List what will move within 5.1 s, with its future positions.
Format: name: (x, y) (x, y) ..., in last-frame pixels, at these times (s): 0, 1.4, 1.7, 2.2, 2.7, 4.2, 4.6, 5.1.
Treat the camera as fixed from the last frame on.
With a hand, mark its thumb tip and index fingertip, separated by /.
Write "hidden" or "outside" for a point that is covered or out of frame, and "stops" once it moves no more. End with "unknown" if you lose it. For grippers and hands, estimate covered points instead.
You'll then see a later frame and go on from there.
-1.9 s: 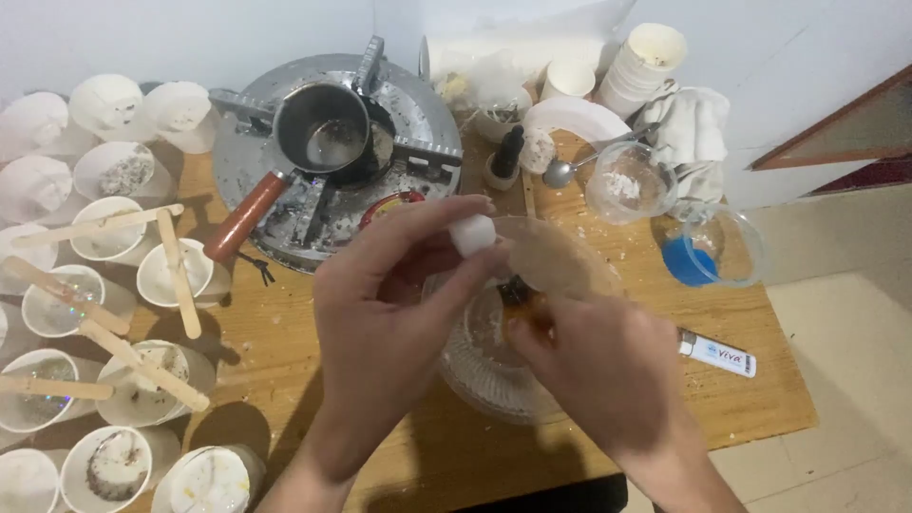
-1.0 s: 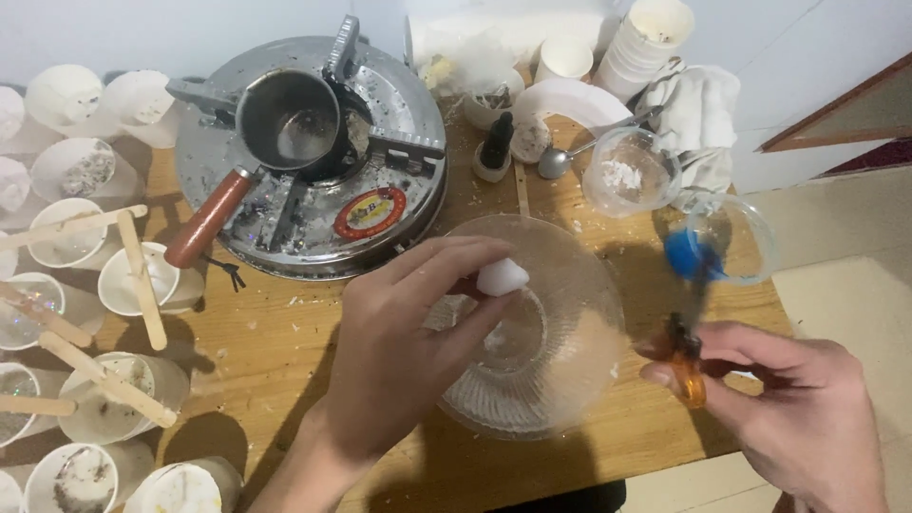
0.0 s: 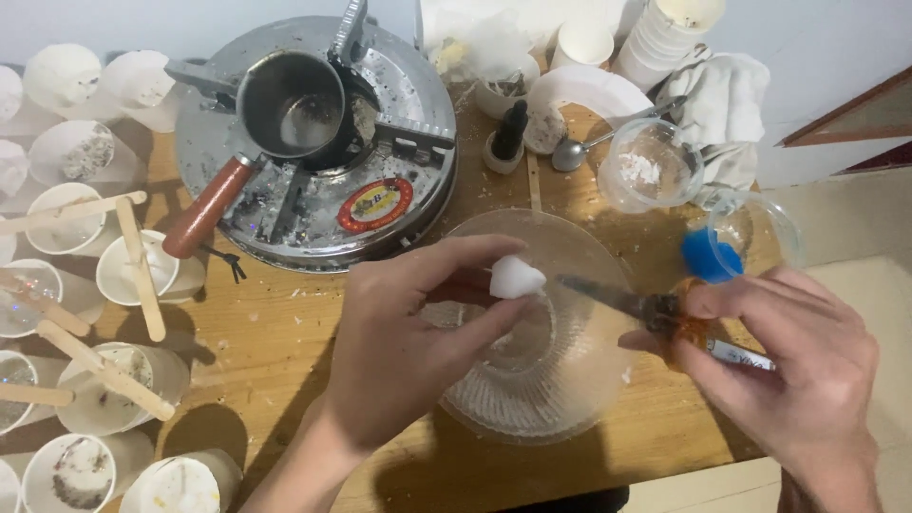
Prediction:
orange-handled scissors: (644, 308) (541, 204) (590, 153) (556, 134) (618, 192) (593, 282) (600, 283) (593, 285)
white wax piece: (514, 278) (514, 300) hidden hidden hidden (497, 271) (506, 266) (511, 277)
left hand: (532, 307)/(521, 258) (596, 274)/(572, 327) (534, 214)/(474, 328) (598, 207)/(595, 280) (637, 273)/(603, 305) (534, 276)/(505, 242) (533, 284)/(513, 238) (529, 295)/(521, 270)
right hand: (664, 320)/(698, 318) (614, 246)/(611, 292) (700, 173)/(713, 273) (648, 218)/(706, 191) (612, 275)/(601, 229) (632, 258)/(661, 226) (645, 261)/(658, 230) (647, 248)/(685, 269)

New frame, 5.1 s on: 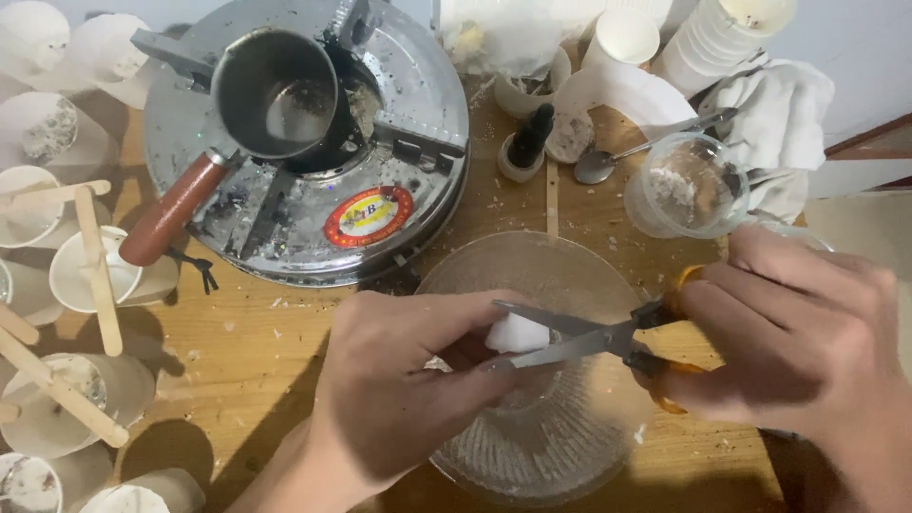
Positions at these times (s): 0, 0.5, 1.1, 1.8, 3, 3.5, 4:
left hand: (538, 359)/(531, 327) (515, 340)/(521, 332) (519, 330)/(514, 338) (522, 344)/(520, 328) (538, 352)/(505, 345) (543, 354)/(470, 374) (542, 359)/(504, 355)
right hand: (683, 303)/(727, 336) (692, 302)/(742, 337) (678, 299)/(728, 342) (670, 318)/(726, 342) (644, 342)/(697, 348) (658, 341)/(695, 343) (668, 348)/(702, 347)

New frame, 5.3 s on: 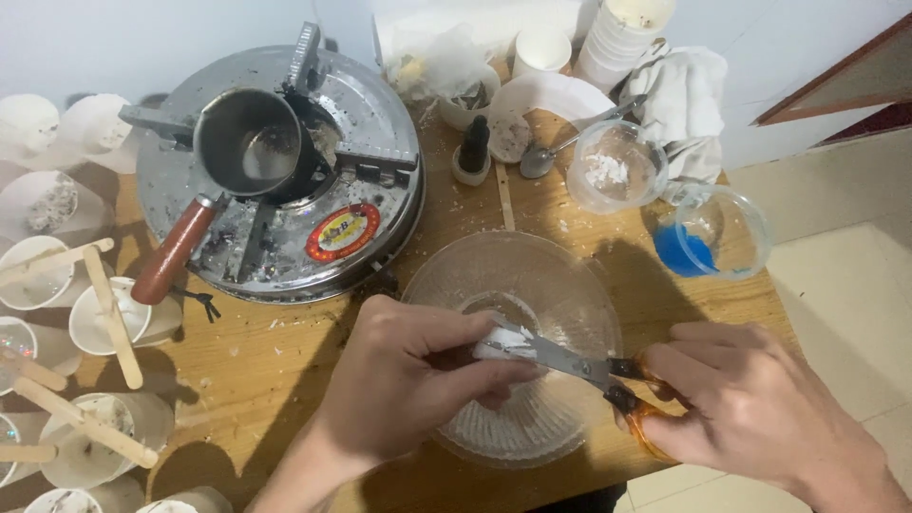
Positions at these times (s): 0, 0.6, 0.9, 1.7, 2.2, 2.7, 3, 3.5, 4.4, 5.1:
left hand: (536, 373)/(501, 382) (541, 376)/(507, 392) (534, 366)/(509, 381) (528, 371)/(516, 371) (534, 374)/(511, 382) (524, 363)/(525, 352) (520, 364)/(518, 371) (530, 368)/(526, 368) (517, 366)/(509, 378) (515, 364)/(516, 368)
right hand: (633, 393)/(656, 381) (628, 394)/(667, 381) (628, 399)/(658, 370) (625, 402)/(678, 394) (621, 405)/(673, 392) (654, 395)/(678, 389) (644, 401)/(688, 407) (623, 415)/(670, 402) (637, 413)/(692, 416) (635, 414)/(680, 408)

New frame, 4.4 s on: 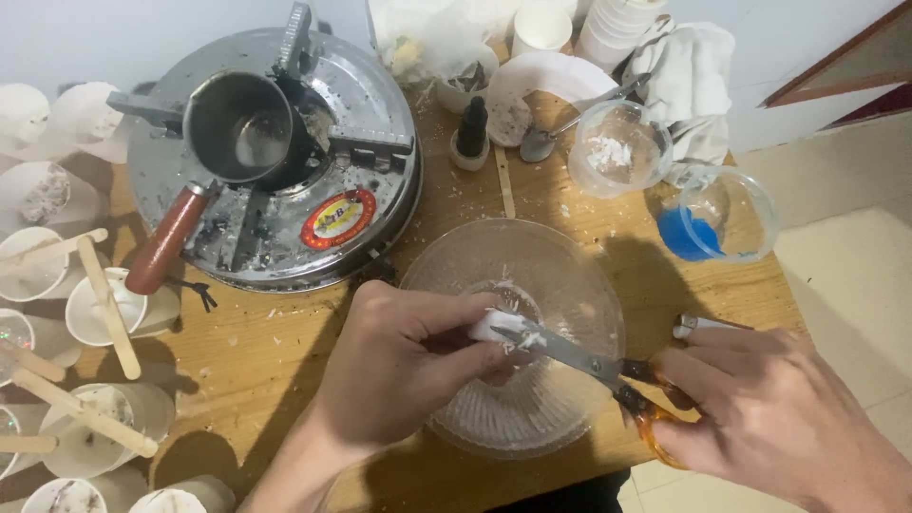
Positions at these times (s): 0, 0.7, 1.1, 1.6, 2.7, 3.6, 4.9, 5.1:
orange-handled scissors: (598, 366) (594, 365) (594, 369) (596, 365) (603, 366) (605, 369) (573, 402) (575, 399)
left hand: (516, 351)/(508, 363) (514, 350)/(515, 353) (518, 348)/(522, 337) (522, 349)/(516, 357) (522, 354)/(511, 355) (522, 345)/(500, 357) (508, 332)/(495, 336) (499, 326)/(490, 343)
right hand: (640, 398)/(696, 401) (638, 400)/(685, 393) (629, 407)/(690, 394) (651, 393)/(703, 399) (647, 400)/(689, 390) (642, 399)/(698, 392) (590, 456)/(644, 473) (609, 451)/(652, 482)

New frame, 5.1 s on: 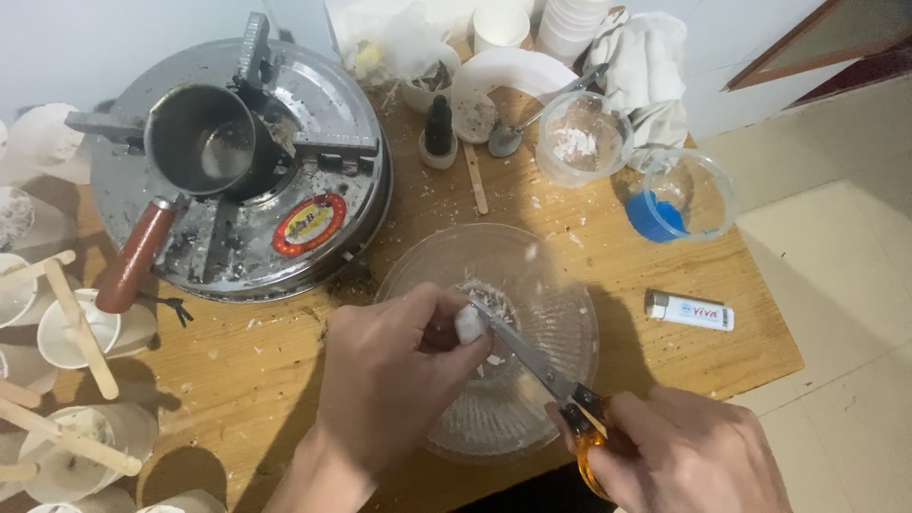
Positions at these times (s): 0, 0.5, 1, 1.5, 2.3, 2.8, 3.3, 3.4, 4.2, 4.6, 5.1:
orange-handled scissors: (556, 382) (556, 398) (565, 428) (563, 413) (571, 422) (577, 415) (572, 417) (573, 412) (574, 411) (570, 418) (564, 409)
white wax piece: (469, 325) (475, 334) (485, 359) (472, 354) (480, 346) (488, 343) (478, 346) (478, 344) (477, 342) (480, 338) (466, 333)
left hand: (472, 315)/(464, 332) (481, 342)/(467, 327) (490, 369)/(479, 356) (474, 366)/(456, 351) (475, 356)/(465, 344) (490, 356)/(473, 342) (478, 342)/(465, 348) (477, 344)/(464, 345) (473, 337)/(463, 339) (472, 338)/(466, 336) (462, 334)/(450, 328)
right hand: (590, 428)/(633, 454) (570, 457)/(639, 465) (565, 478)/(663, 490) (576, 468)/(670, 471) (607, 471)/(675, 473) (574, 486)/(665, 476) (601, 478)/(647, 481) (587, 476)/(645, 479) (573, 482)/(626, 459) (569, 494)/(653, 471) (606, 469)/(644, 453)

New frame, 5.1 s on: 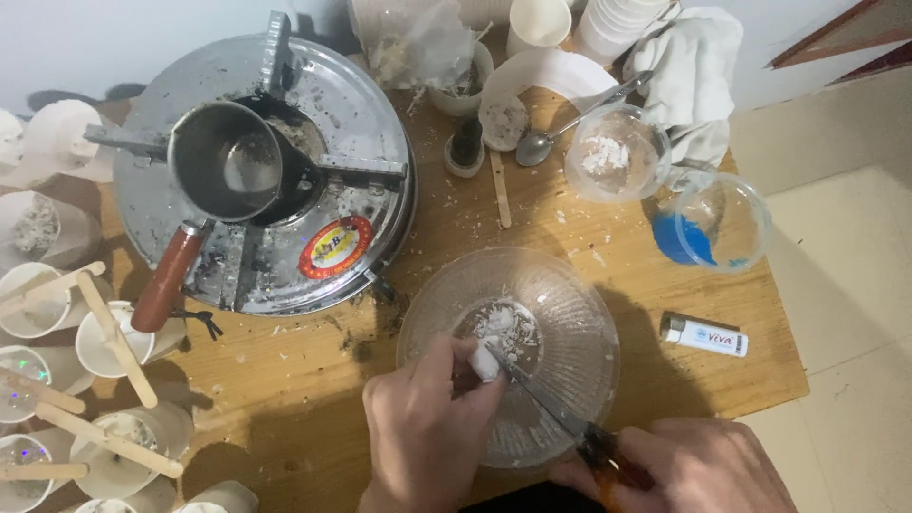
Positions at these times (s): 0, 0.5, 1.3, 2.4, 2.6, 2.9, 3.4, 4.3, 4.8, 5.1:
orange-handled scissors: (570, 422) (576, 428) (619, 383) (592, 406) (595, 397) (587, 397) (568, 420) (545, 451) (536, 457) (530, 462)
white wax piece: (484, 362) (505, 368) (488, 347) (495, 329) (494, 324) (519, 345) (520, 376) (502, 369) (499, 367) (488, 367)
left hand: (480, 361)/(469, 359) (498, 362)/(493, 363) (529, 356)/(523, 326) (470, 305)/(512, 313) (465, 301)/(515, 296) (491, 340)/(541, 319) (488, 372)/(516, 401) (473, 363)/(480, 399) (475, 365)/(476, 399) (455, 345)/(461, 403)
right hand: (606, 483)/(643, 472) (566, 488)/(654, 491) (591, 438)/(664, 458) (585, 441)/(657, 451) (584, 423)/(669, 439) (576, 426)/(651, 442) (557, 468)/(614, 481) (554, 500)/(606, 500) (553, 493)/(587, 508) (570, 502)/outside

